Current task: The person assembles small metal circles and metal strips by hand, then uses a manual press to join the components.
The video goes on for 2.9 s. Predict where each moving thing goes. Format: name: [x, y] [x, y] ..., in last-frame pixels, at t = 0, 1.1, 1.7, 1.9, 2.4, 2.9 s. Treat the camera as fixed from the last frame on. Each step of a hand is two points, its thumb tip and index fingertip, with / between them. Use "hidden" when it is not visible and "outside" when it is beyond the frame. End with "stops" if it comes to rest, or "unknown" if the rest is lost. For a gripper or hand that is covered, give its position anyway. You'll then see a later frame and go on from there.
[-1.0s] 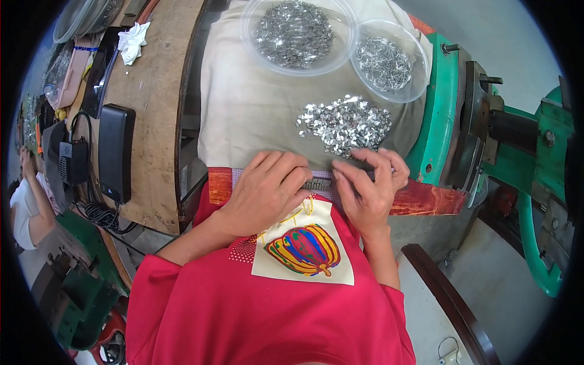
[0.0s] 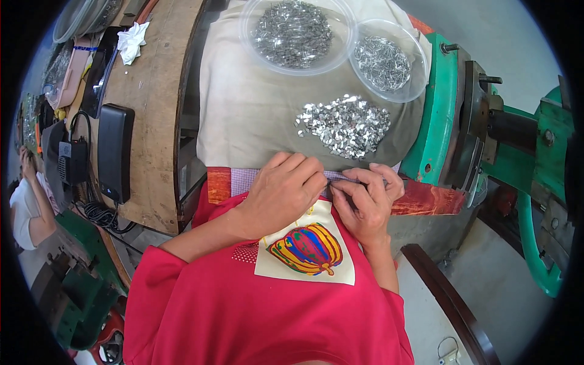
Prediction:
linked metal band strip: [326, 190] [302, 183] [315, 166] stops
left hand: [317, 191]/[317, 184] [267, 191]/[268, 173] [277, 173]/[285, 156] [276, 174]/[287, 160] [281, 169]/[287, 160] [282, 163]/[286, 157]
right hand: [336, 190]/[338, 187] [331, 195]/[337, 182] [340, 183]/[347, 170] [335, 184]/[340, 173] [320, 184]/[312, 176] [298, 236]/[296, 224]

